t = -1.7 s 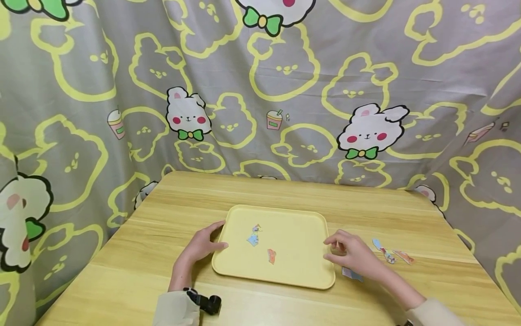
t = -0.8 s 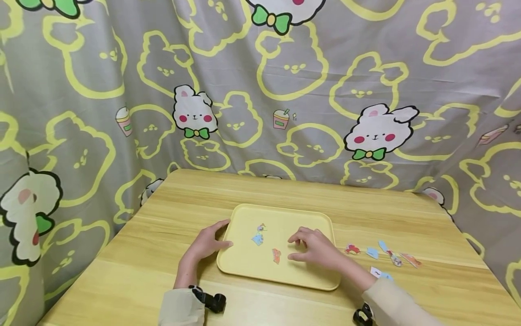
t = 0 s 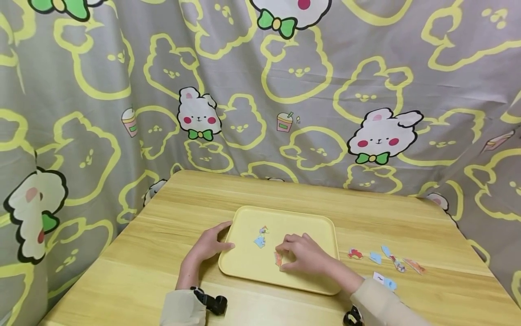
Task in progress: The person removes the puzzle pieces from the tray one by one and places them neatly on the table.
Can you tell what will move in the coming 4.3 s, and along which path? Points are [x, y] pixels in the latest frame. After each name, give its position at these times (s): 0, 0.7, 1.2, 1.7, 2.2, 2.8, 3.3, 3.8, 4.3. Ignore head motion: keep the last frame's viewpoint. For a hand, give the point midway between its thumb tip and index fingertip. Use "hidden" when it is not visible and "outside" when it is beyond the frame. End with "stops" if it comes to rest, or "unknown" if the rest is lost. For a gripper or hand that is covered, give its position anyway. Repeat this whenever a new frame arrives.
orange puzzle piece: [278, 259] [279, 259] [279, 256] [283, 249] [293, 250] [314, 252] [336, 256] [352, 260] [373, 265]
right hand: [279, 263] [279, 262] [279, 258] [282, 252] [292, 253] [313, 255] [336, 259] [351, 264] [372, 270]

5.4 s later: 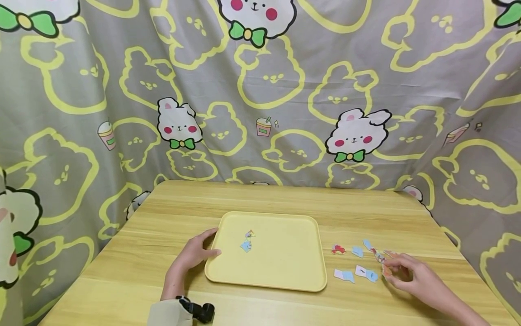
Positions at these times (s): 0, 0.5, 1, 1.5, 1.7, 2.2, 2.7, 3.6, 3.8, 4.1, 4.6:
orange puzzle piece: [387, 270] [388, 273] [388, 275] [388, 276] [387, 278] [384, 280] stops
right hand: [387, 274] [390, 277] [388, 280] [389, 281] [389, 281] [387, 278] [364, 264] [321, 250] [308, 246] [291, 244] [266, 247]

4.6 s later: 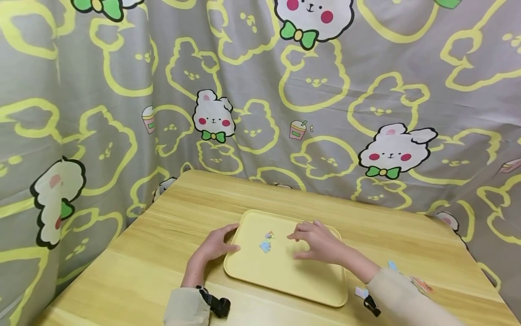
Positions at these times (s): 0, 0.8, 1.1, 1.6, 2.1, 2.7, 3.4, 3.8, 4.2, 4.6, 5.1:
blue and yellow puzzle piece: [266, 243] [266, 243] [266, 243] [265, 245] [266, 246] [264, 245] [267, 241] [266, 236] [269, 230] [273, 229] [280, 230]
right hand: [291, 251] [269, 246] [267, 247] [268, 248] [270, 249] [274, 246] [274, 246] [272, 243] [274, 238] [280, 239] [287, 241]

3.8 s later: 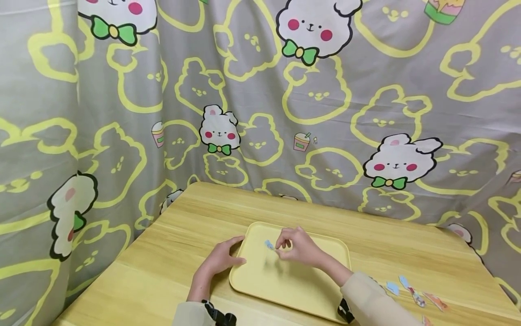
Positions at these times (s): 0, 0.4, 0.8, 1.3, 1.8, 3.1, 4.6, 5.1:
blue and yellow puzzle piece: [272, 247] [275, 240] [279, 240] [286, 241] [296, 244] [337, 255] [380, 273] [394, 280]
right hand: [277, 254] [279, 249] [285, 250] [292, 252] [302, 253] [343, 266] [388, 286] [403, 293]

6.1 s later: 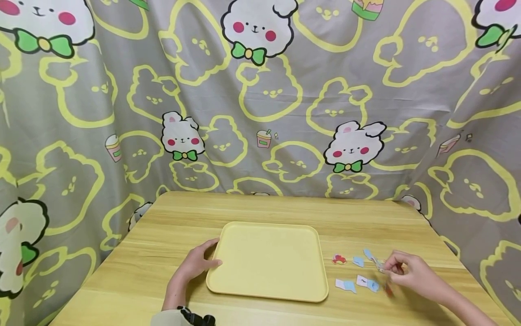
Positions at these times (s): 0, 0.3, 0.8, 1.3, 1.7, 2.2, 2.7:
blue and yellow puzzle piece: [379, 264] [389, 267] [401, 271] [403, 275] [403, 278] stops
right hand: [390, 276] [400, 279] [413, 284] [416, 288] [417, 291] stops

